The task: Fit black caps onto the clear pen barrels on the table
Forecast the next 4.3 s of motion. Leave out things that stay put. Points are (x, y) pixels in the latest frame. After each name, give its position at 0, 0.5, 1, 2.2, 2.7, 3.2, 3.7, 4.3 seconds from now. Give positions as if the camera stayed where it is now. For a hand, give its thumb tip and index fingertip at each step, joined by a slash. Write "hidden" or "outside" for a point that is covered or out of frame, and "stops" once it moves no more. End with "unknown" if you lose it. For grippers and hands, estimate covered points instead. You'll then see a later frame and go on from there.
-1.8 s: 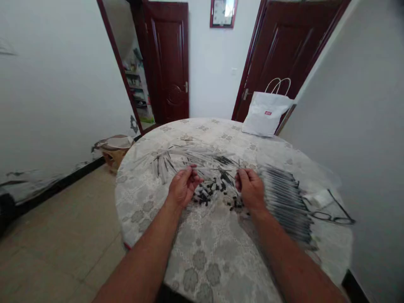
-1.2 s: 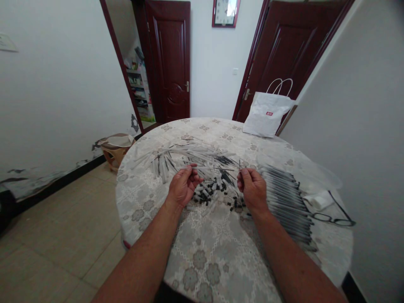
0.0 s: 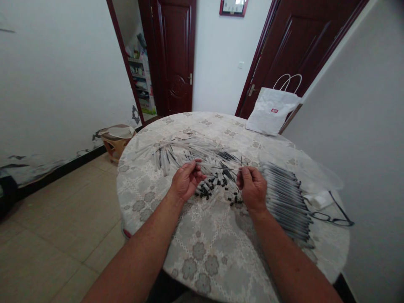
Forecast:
clear pen barrel: (196, 166) (195, 165) (195, 166) (200, 166) (208, 175) (199, 168) (204, 171) (204, 173)
thin black pen refill: (241, 164) (241, 164) (241, 165) (219, 169) (217, 180) hidden hidden hidden
small black cap: hidden hidden hidden hidden hidden (230, 193) (221, 175) (220, 176)
left hand: (196, 162)/(199, 161) (195, 161)/(198, 160) (195, 162)/(198, 160) (201, 164)/(203, 163) (215, 178)/(216, 177) (203, 166)/(204, 166) (211, 173)/(211, 169) (215, 176)/(215, 173)
right hand: (243, 168)/(239, 171) (246, 167)/(242, 171) (246, 166)/(242, 170) (234, 172)/(230, 169) (219, 183)/(220, 183) (234, 199)/(233, 199) (222, 178)/(222, 177) (221, 178)/(222, 176)

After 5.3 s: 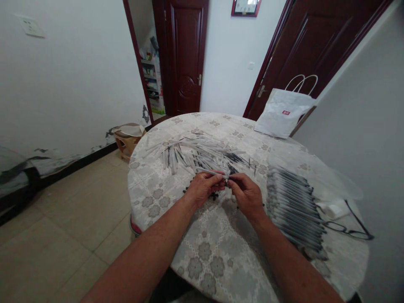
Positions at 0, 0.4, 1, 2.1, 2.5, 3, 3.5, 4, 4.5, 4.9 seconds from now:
clear pen barrel: (212, 174) (214, 174) (213, 175) (212, 174) (213, 175) (216, 176) (243, 172) (241, 172) (242, 172) (229, 171)
clear pen lid: hidden hidden hidden hidden hidden hidden hidden hidden (225, 181) (206, 165)
left hand: (223, 176)/(224, 175) (225, 178)/(225, 176) (225, 179)/(226, 177) (224, 177)/(224, 176) (225, 177)/(225, 176) (227, 180)/(228, 180) (223, 207)/(223, 199) (222, 198)/(224, 198) (224, 186)/(227, 183) (205, 162)/(202, 162)
right hand: (230, 182)/(228, 179) (233, 179)/(229, 187) (235, 179)/(231, 189) (231, 182)/(230, 180) (231, 182)/(229, 181) (228, 183)/(227, 181) (249, 174)/(248, 172) (249, 174)/(248, 172) (253, 172)/(251, 171) (249, 174)/(246, 172)

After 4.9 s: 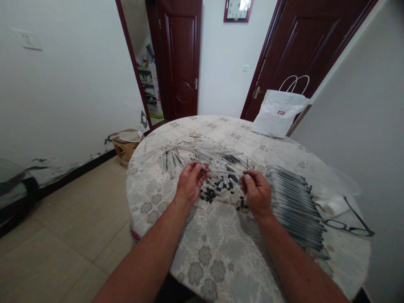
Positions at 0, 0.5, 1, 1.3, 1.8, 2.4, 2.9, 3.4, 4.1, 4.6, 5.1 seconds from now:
clear pen barrel: (227, 173) (225, 172) (216, 173) (215, 174) (219, 178) (284, 170) (280, 167) hidden hidden hidden hidden
thin black pen refill: hidden hidden hidden hidden hidden hidden hidden hidden hidden (240, 183) (232, 176)
left hand: (202, 165)/(199, 165) (204, 166)/(201, 166) (202, 165)/(199, 164) (201, 165)/(199, 164) (215, 172)/(214, 171) (215, 179)/(215, 180) (207, 180)/(210, 178) (207, 180)/(211, 178) (211, 185)/(213, 183) (198, 175)/(202, 172) (205, 181)/(210, 179)
right hand: (246, 175)/(244, 174) (243, 176)/(241, 175) (231, 184)/(228, 179) (228, 179)/(228, 185) (227, 187)/(227, 187) (296, 176)/(292, 176) (289, 170)/(285, 168) (235, 184)/(232, 183) (242, 188)/(243, 189) (244, 191)/(245, 190) (236, 186)/(236, 186)

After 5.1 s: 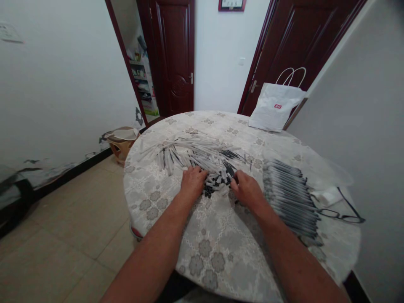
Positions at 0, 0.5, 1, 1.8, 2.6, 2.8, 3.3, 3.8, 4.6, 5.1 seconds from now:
clear pen barrel: (197, 167) (200, 164) (196, 161) (194, 161) (209, 171) (210, 172) (196, 165) (197, 166) (206, 169) (208, 170)
thin black pen refill: (230, 171) (228, 170) (217, 171) (215, 174) (221, 177) hidden hidden hidden hidden hidden
small black cap: hidden hidden hidden hidden hidden hidden hidden (212, 187) (225, 174) (223, 174)
left hand: (203, 176)/(208, 174) (206, 173)/(209, 169) (202, 162)/(197, 159) (196, 160)/(190, 157) (215, 171)/(210, 169) (215, 172)/(212, 170) (196, 161)/(196, 163) (199, 162)/(197, 165) (212, 169)/(206, 167) (215, 170)/(208, 169)
right hand: (234, 180)/(234, 180) (232, 178)/(231, 178) (227, 180)/(225, 179) (228, 182)/(226, 181) (229, 178)/(229, 177) (228, 178)/(230, 181) (217, 193)/(213, 192) (213, 194)/(214, 192) (226, 176)/(225, 174) (225, 177)/(224, 175)

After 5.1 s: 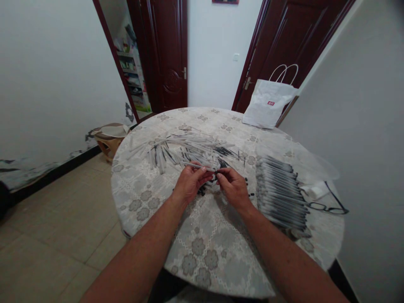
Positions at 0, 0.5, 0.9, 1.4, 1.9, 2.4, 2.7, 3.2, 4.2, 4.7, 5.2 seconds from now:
clear pen barrel: (201, 167) (202, 168) (203, 169) (204, 169) (204, 170) (203, 169) (204, 170) (215, 172) (225, 164) (215, 163) (210, 163)
clear pen lid: hidden hidden hidden hidden hidden hidden hidden hidden (201, 177) (194, 158) (194, 158)
left hand: (208, 168)/(201, 167) (210, 170)/(203, 168) (211, 171)/(204, 169) (212, 172)/(205, 169) (212, 172)/(205, 169) (213, 172)/(205, 169) (214, 172)/(206, 170) (210, 170)/(206, 171) (205, 178)/(203, 177) (194, 155)/(193, 158) (196, 158)/(196, 157)
right hand: (218, 174)/(217, 172) (218, 175)/(218, 172) (223, 173)/(219, 175) (222, 174)/(219, 178) (220, 176)/(219, 175) (220, 177)/(219, 178) (221, 175)/(220, 184) (226, 173)/(224, 178) (237, 168)/(238, 166) (231, 170)/(228, 166) (225, 173)/(223, 169)

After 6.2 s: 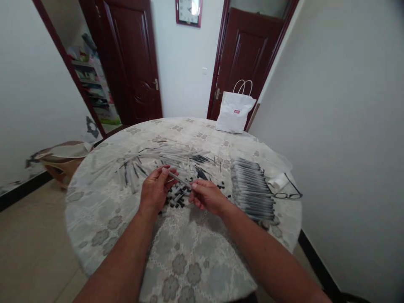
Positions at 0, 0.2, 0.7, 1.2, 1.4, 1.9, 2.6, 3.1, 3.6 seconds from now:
clear pen barrel: (179, 178) (183, 181) (243, 163) (239, 162) hidden hidden hidden hidden hidden
clear pen barrel: hidden hidden hidden hidden hidden hidden (185, 186) (183, 184) (169, 178)
left hand: (169, 169)/(169, 167) (178, 174)/(178, 171) (171, 176)/(172, 176) (170, 179)/(171, 177) (171, 180)/(173, 178) (168, 181)/(171, 179) (174, 184)/(176, 183) (186, 182)/(187, 185) (166, 172)/(167, 177)
right hand: (191, 184)/(189, 189) (190, 189)/(188, 191) (250, 166)/(249, 166) (245, 164)/(242, 164) (218, 176)/(217, 174) (179, 179)/(183, 174) (191, 189)/(196, 191) (189, 188)/(191, 191) (207, 184)/(210, 185)

